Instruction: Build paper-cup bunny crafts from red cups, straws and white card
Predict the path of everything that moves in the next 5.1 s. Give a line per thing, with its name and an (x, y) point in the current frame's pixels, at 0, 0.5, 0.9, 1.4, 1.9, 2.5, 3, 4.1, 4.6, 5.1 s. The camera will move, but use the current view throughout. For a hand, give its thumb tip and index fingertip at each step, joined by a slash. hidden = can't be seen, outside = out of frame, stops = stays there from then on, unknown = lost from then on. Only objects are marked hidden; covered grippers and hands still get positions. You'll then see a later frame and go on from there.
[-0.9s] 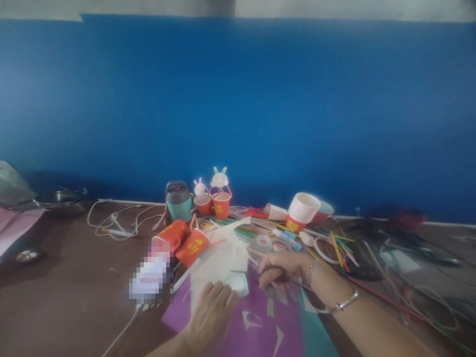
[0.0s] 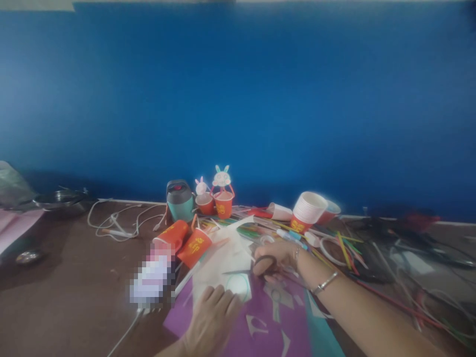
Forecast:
black-handled scissors: (258, 265) (256, 269) (256, 266) (265, 271) (284, 328) (252, 318) (245, 323) (237, 307) stops
large white card sheet: (222, 262) (223, 261) (224, 259) (227, 256) (231, 261) (232, 262) (231, 262) (230, 263) stops
white card piece with teal outline: (238, 287) (239, 287) (240, 288) (238, 279) (243, 264) (243, 264) (241, 264) (250, 278) (250, 281) (250, 283)
left hand: (234, 303)/(241, 303) (234, 304)/(239, 302) (238, 307)/(242, 306) (230, 291)/(234, 299) (226, 269)/(216, 284) (227, 273)/(223, 282) (224, 266)/(217, 279) (220, 273)/(220, 276) stops
right hand: (254, 276)/(269, 283) (254, 276)/(269, 283) (254, 276)/(260, 284) (260, 282)/(270, 295) (269, 338)/(291, 356) (267, 334)/(259, 328) (261, 338)/(254, 333) (232, 305)/(234, 316) (222, 293)/(222, 330) (222, 295)/(221, 324)

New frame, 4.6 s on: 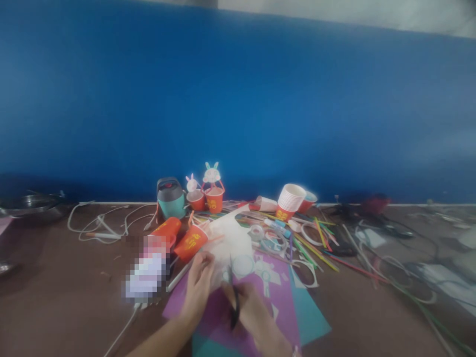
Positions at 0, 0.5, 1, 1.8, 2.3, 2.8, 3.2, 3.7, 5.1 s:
black-handled scissors: (233, 291) (233, 290) (276, 284) (255, 261) (259, 241) (246, 254) (248, 254) (247, 254) (246, 249)
large white card sheet: (225, 252) (225, 253) (229, 253) (231, 245) (244, 265) stops
white card piece with teal outline: (242, 265) (242, 267) (243, 269) (238, 268) (229, 226) (233, 230) stops
left hand: (215, 261)/(213, 263) (216, 261)/(213, 263) (217, 266)/(219, 264) (226, 272)/(233, 259) (235, 231)/(231, 229) (240, 237)/(237, 240) (241, 238)/(239, 243) (241, 239)/(240, 248) (241, 238)/(237, 243)
right hand: (217, 279)/(219, 311) (218, 280)/(218, 307) (260, 290)/(264, 289) (254, 272)/(249, 259) (245, 239)/(245, 237) (234, 253)/(228, 249) (236, 253)/(232, 252) (235, 253)/(232, 249) (235, 249)/(244, 262)

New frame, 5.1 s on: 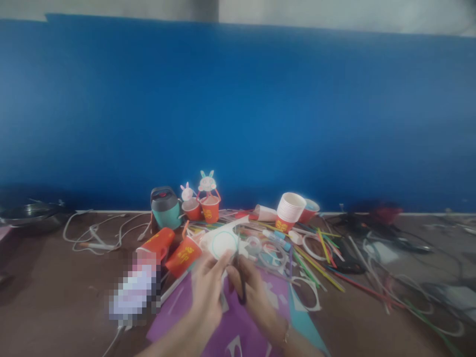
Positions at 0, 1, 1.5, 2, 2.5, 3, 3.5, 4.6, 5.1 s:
left hand: (233, 253)/(229, 258) (233, 252)/(228, 248) (232, 249)/(228, 247) (230, 246)/(228, 247) (229, 246)/(227, 245) (227, 245)/(226, 244) (229, 244)/(229, 242) (232, 245)/(230, 241) (230, 245)/(229, 245)

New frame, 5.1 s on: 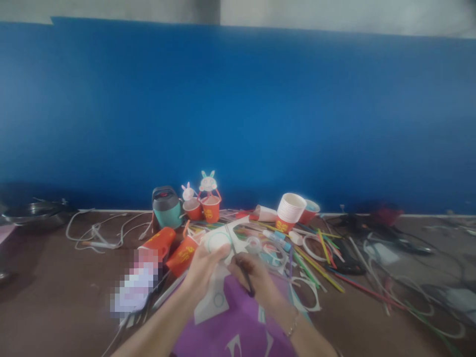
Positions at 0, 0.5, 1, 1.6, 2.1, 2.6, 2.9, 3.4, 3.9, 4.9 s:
right hand: (225, 267)/(233, 274) (225, 267)/(234, 273) (229, 265)/(234, 273) (235, 262)/(236, 273) (231, 266)/(235, 274) (234, 262)/(237, 273) (232, 266)/(237, 273) (233, 262)/(237, 273) (235, 260)/(237, 273) unknown

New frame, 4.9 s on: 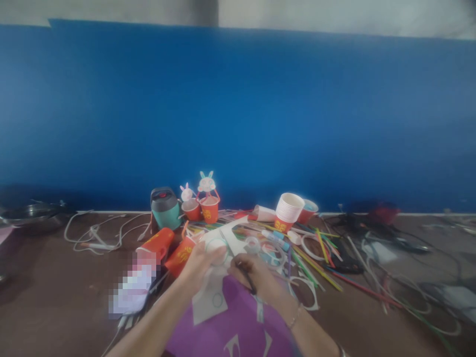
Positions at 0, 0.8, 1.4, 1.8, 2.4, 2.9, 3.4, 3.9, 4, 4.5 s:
black-handled scissors: hidden hidden (235, 262) (235, 263) (243, 258) (255, 252) (235, 261) stops
white card piece with teal outline: (215, 242) (214, 243) (214, 246) (214, 246) (218, 253) (229, 249) (218, 243) stops
left hand: (228, 247)/(226, 240) (228, 250)/(227, 242) (226, 254)/(226, 245) (227, 255)/(226, 244) (227, 262)/(224, 253) (236, 254)/(235, 244) (227, 246)/(225, 244) stops

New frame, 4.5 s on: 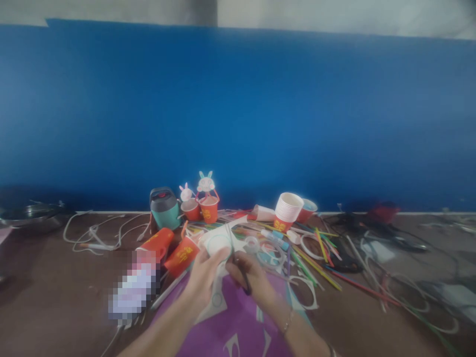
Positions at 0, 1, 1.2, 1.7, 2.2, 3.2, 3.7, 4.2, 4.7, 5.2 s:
right hand: (223, 268)/(234, 272) (234, 260)/(236, 273) (232, 261)/(236, 273) (227, 264)/(235, 273) (224, 267)/(234, 275) (222, 270)/(232, 275) (223, 269)/(232, 276) (224, 270)/(232, 277) (224, 269)/(232, 276) (230, 264)/(234, 275)

